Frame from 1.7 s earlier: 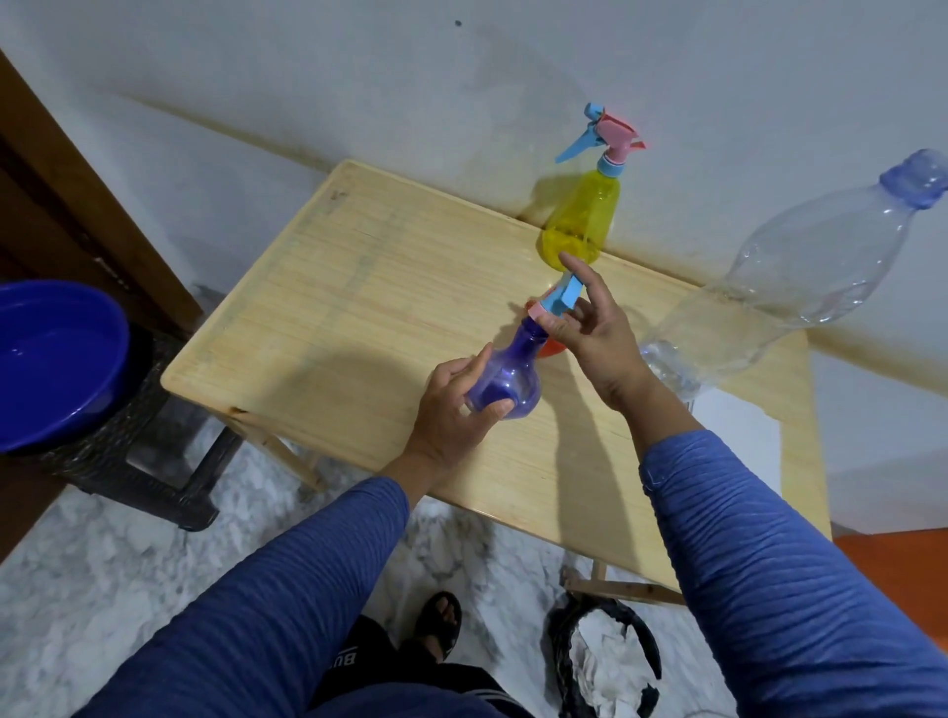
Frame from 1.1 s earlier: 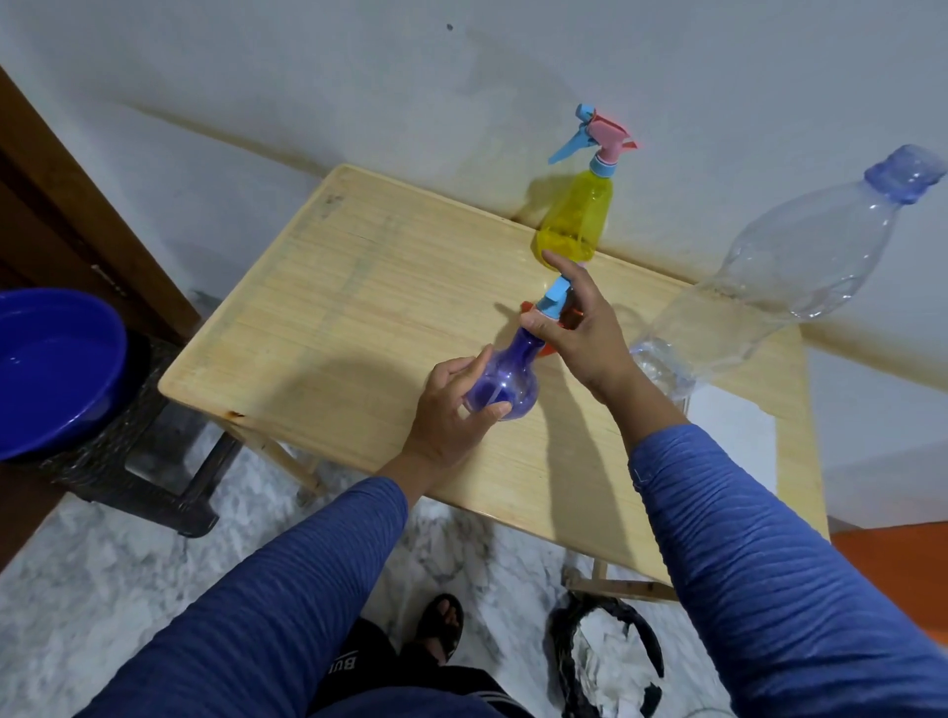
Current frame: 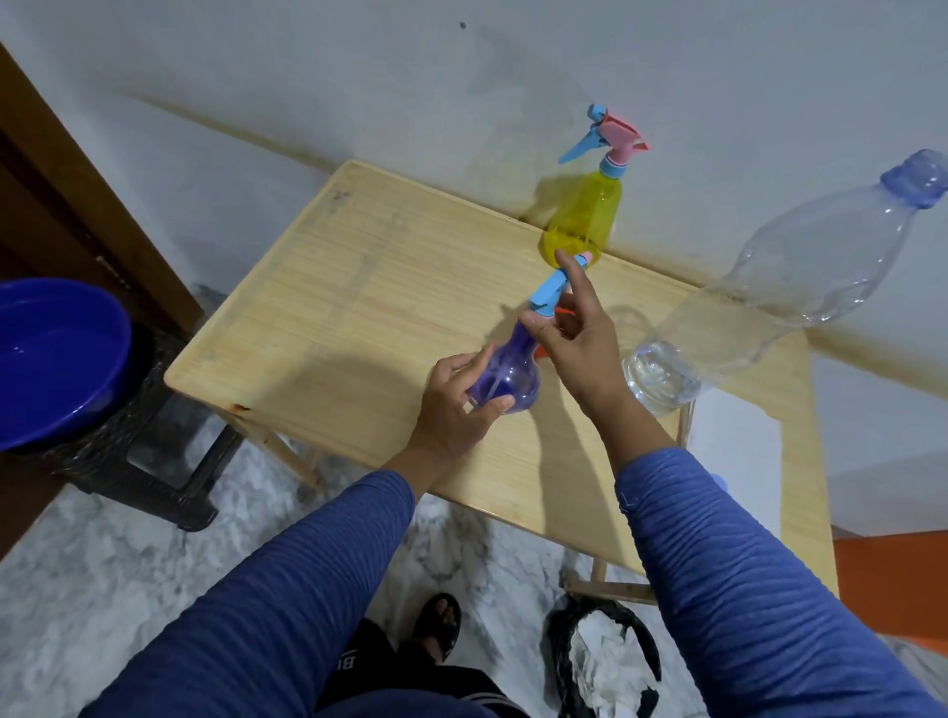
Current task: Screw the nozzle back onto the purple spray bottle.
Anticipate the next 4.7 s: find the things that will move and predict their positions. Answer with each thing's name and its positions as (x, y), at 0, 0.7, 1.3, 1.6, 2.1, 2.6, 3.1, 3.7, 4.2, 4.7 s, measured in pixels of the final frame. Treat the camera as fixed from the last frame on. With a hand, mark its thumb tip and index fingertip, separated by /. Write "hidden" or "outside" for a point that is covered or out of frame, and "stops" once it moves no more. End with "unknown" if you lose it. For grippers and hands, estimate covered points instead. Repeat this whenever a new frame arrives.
purple spray bottle: (507, 376) (508, 375) (510, 374) (508, 374) (506, 386) (536, 412) (523, 433) (513, 409) (517, 386) (515, 380)
blue spray nozzle with pink trigger: (554, 287) (552, 285) (553, 285) (548, 287) (555, 324) (565, 293) (524, 318) (533, 293) (546, 318) (544, 309)
left hand: (509, 399)/(486, 347) (511, 398)/(487, 344) (512, 396)/(488, 342) (512, 398)/(488, 345) (528, 420)/(500, 351) (408, 357)/(383, 334) (382, 364)/(343, 330) (382, 364)/(344, 330) (432, 382)/(419, 345) (491, 396)/(488, 349)
right hand: (524, 310)/(554, 249) (513, 320)/(544, 255) (531, 310)/(546, 259) (525, 315)/(558, 252) (515, 338)/(587, 277) (562, 280)/(552, 258) (521, 307)/(509, 299) (525, 284)/(518, 263) (526, 352)/(531, 326) (516, 395)/(542, 358)

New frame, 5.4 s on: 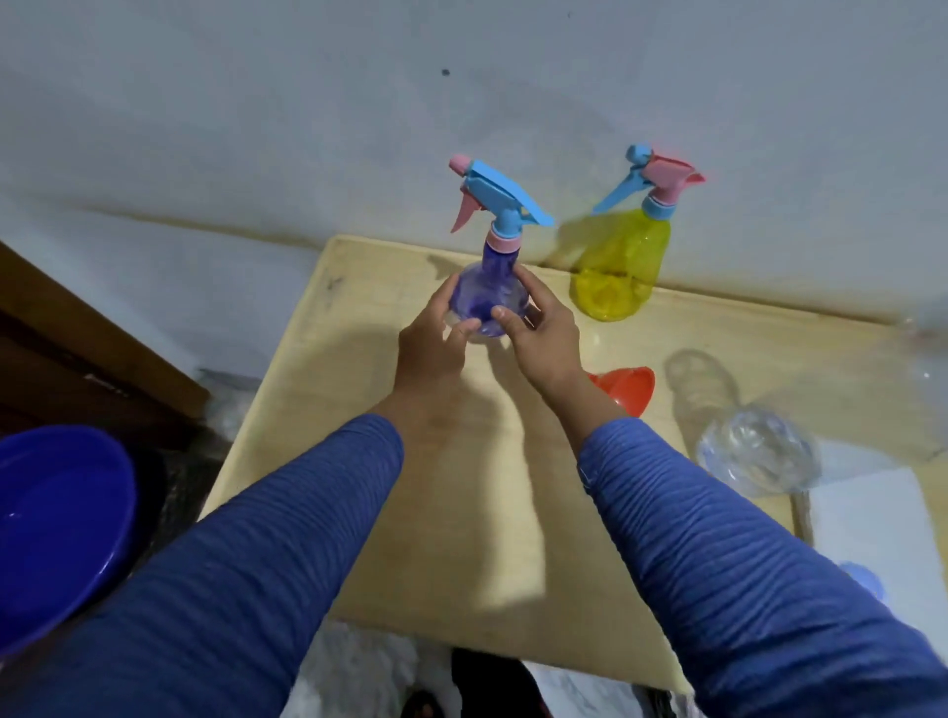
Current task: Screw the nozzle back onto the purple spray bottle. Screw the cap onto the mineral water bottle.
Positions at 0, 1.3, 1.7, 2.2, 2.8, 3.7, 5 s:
purple spray bottle: (490, 293) (486, 266) stops
clear plastic water bottle: (867, 400) (867, 400) (867, 400) (867, 400) (867, 400) outside outside
blue bottle cap: (862, 580) (862, 580) (862, 580) (862, 580) (862, 580) (906, 517) outside
left hand: (476, 318)/(458, 273) (446, 320)/(402, 263) (478, 251)/(406, 173) (940, 456)/(818, 259) (916, 617)/(859, 507) (865, 510)/(783, 438) outside/(876, 315)
right hand: (495, 316)/(512, 271) (539, 330)/(554, 290) (621, 294)/(672, 184) outside outside (916, 535)/(914, 484) outside

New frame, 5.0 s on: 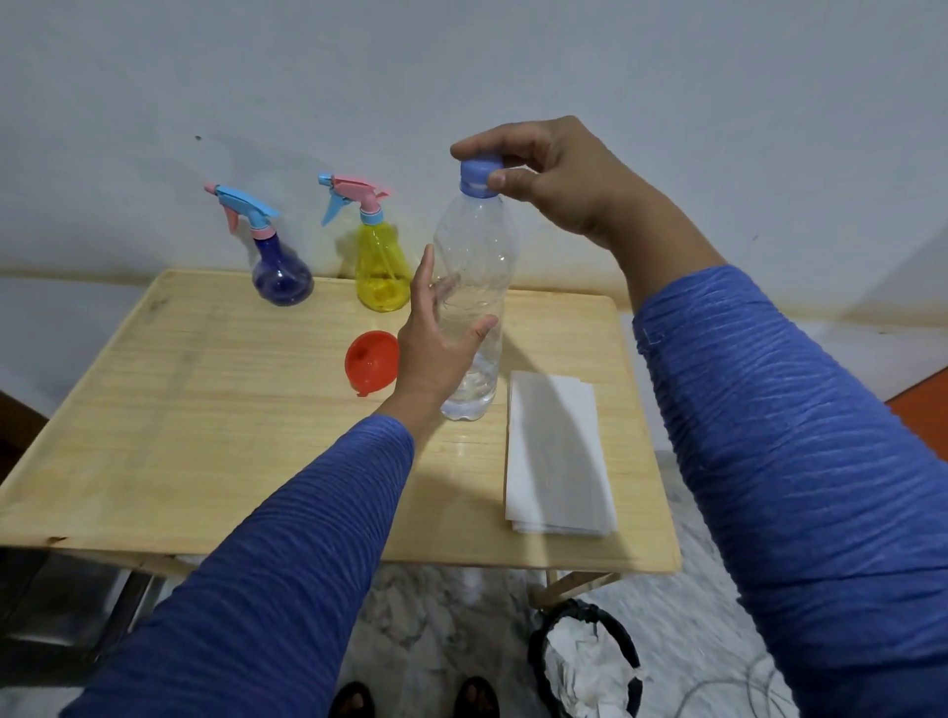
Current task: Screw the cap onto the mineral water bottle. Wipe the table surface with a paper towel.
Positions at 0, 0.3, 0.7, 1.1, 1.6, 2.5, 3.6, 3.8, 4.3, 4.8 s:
clear plastic water bottle: (472, 293) (476, 294) (471, 291) (476, 292) (474, 291) (471, 292) (483, 275) (496, 261) (552, 184) (545, 193)
blue bottle cap: (480, 172) (486, 174) (477, 170) (489, 174) (488, 175) (482, 178) (490, 151) (507, 133) (577, 60) (571, 88)
red funnel: (372, 361) (372, 361) (372, 361) (372, 361) (372, 361) (372, 361) (394, 360) (406, 341) (459, 293) (473, 295)
left hand: (494, 317)/(427, 251) (495, 317)/(431, 249) (488, 319)/(425, 252) (494, 321)/(431, 250) (492, 319)/(430, 251) (378, 380)/(331, 303) (385, 375)/(386, 327) (397, 356)/(394, 316) (453, 293)/(449, 278) (470, 286)/(463, 273)
right hand: (493, 184)/(457, 155) (469, 167)/(468, 145) (456, 170)/(452, 159) (467, 181)/(469, 161) (469, 179)/(467, 173) (431, 339)/(513, 277) (437, 345)/(509, 300) (447, 330)/(523, 281) (505, 256)/(576, 194) (506, 260)/(568, 202)

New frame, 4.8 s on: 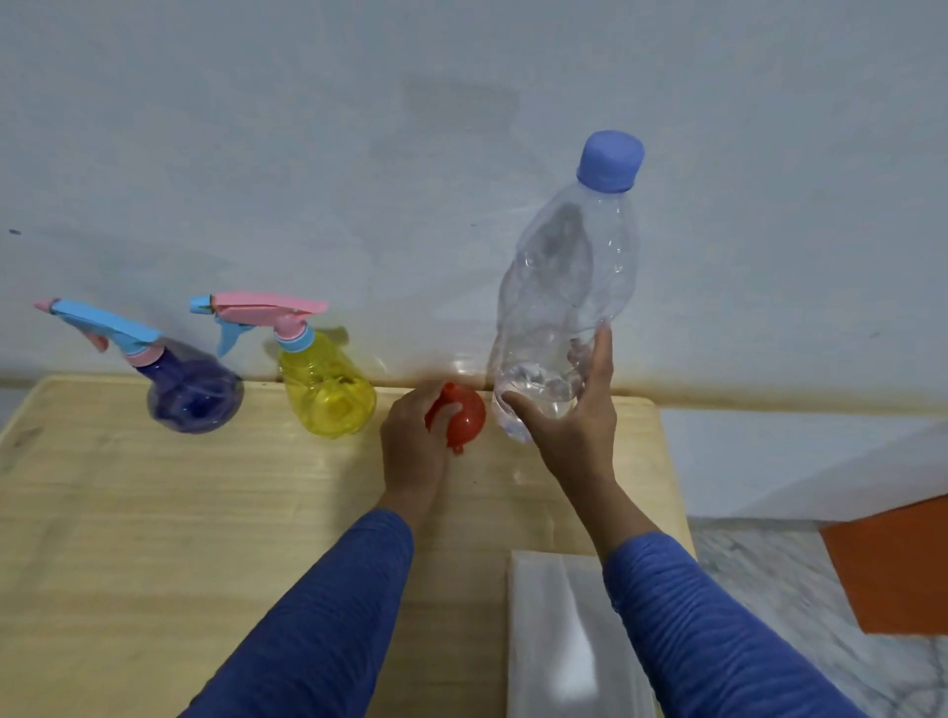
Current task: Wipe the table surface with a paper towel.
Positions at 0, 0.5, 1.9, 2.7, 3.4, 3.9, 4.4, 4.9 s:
white paper towel sheet: hidden hidden outside outside (375, 511) (391, 487) (377, 480) (234, 484)
left hand: (453, 405)/(444, 382) (439, 415)/(410, 400) outside/(547, 715) (502, 605)/(521, 611) (341, 550)/(342, 535) (380, 504)/(369, 450) (355, 491)/(346, 442) (209, 497)/(208, 448)
right hand: (502, 391)/(597, 314) (539, 476)/(563, 468) outside outside (449, 569)/(442, 536) (396, 508)/(430, 458) (380, 500)/(411, 453) (231, 508)/(269, 460)

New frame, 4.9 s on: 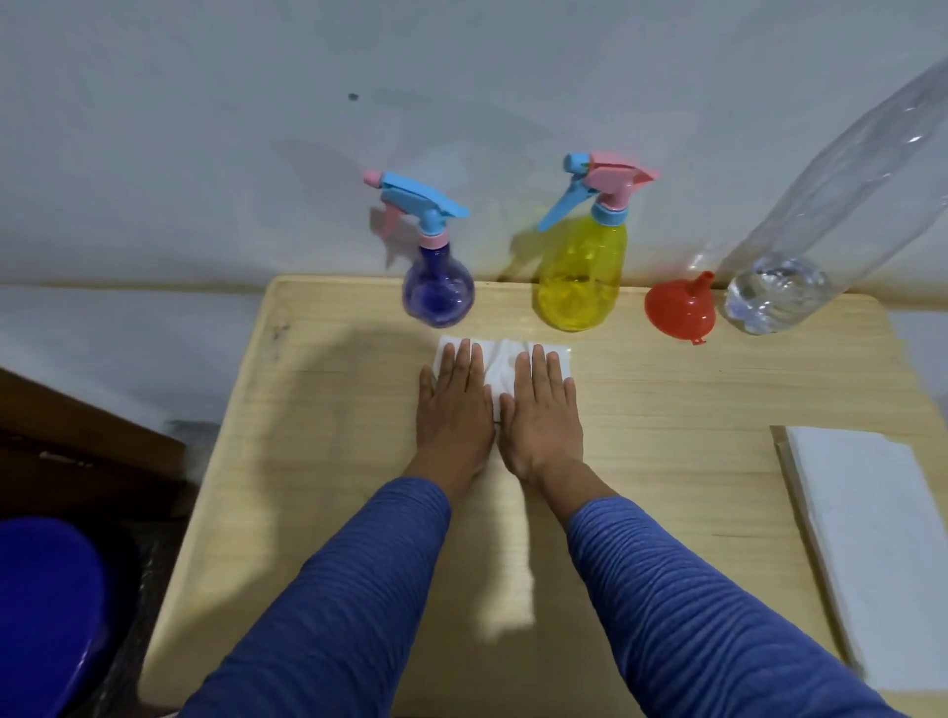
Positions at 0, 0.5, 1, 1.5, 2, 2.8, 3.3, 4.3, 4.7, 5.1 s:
white paper towel sheet: (502, 370) (329, 415) (403, 460) (651, 472) (726, 526) (328, 573) (330, 626) (731, 666) (731, 680) outside
left hand: (481, 382)/(468, 338) (305, 432)/(291, 387) (387, 473)/(374, 422) (635, 492)/(621, 439) (727, 563)/(688, 500) (297, 608)/(293, 544) (304, 656)/(296, 588) (719, 706)/(688, 625) outside/(679, 701) outside
right hand: (509, 390)/(529, 349) (340, 437)/(356, 389) (412, 507)/(427, 435) (671, 504)/(675, 452) (735, 559)/(755, 507) (327, 612)/(355, 540) (353, 675)/(359, 601) outside/(759, 642) outside/(763, 712) outside

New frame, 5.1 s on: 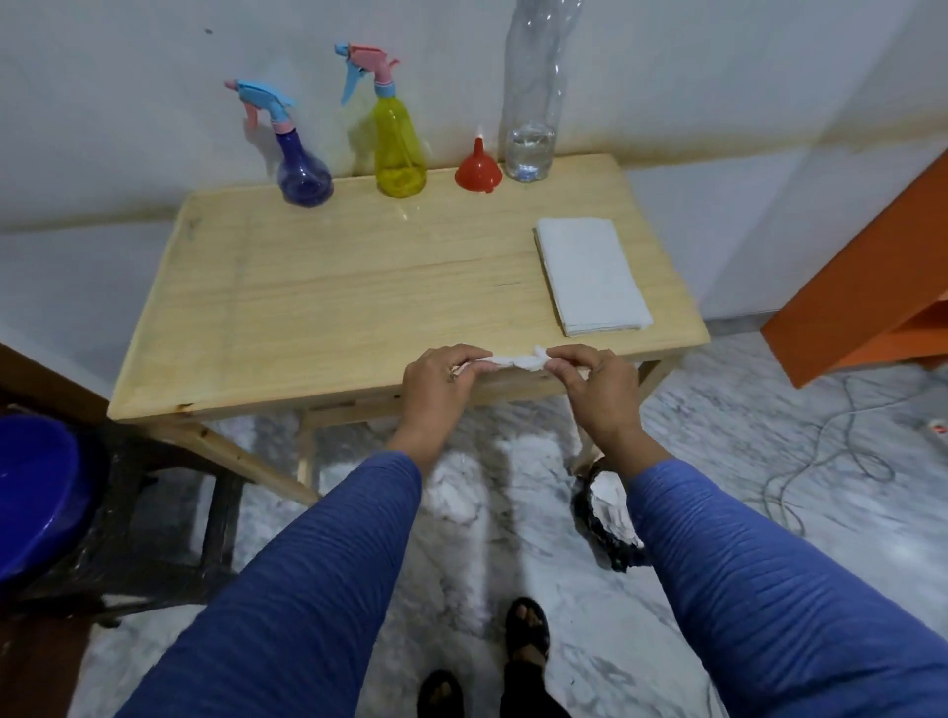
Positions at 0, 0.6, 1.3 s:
white paper towel sheet: (512, 360) (755, 408) (696, 480)
left hand: (491, 360)/(492, 354) (728, 399)/(727, 390) (683, 477)/(680, 470)
right hand: (549, 357)/(548, 350) (800, 418)/(793, 412) (714, 491)/(710, 486)

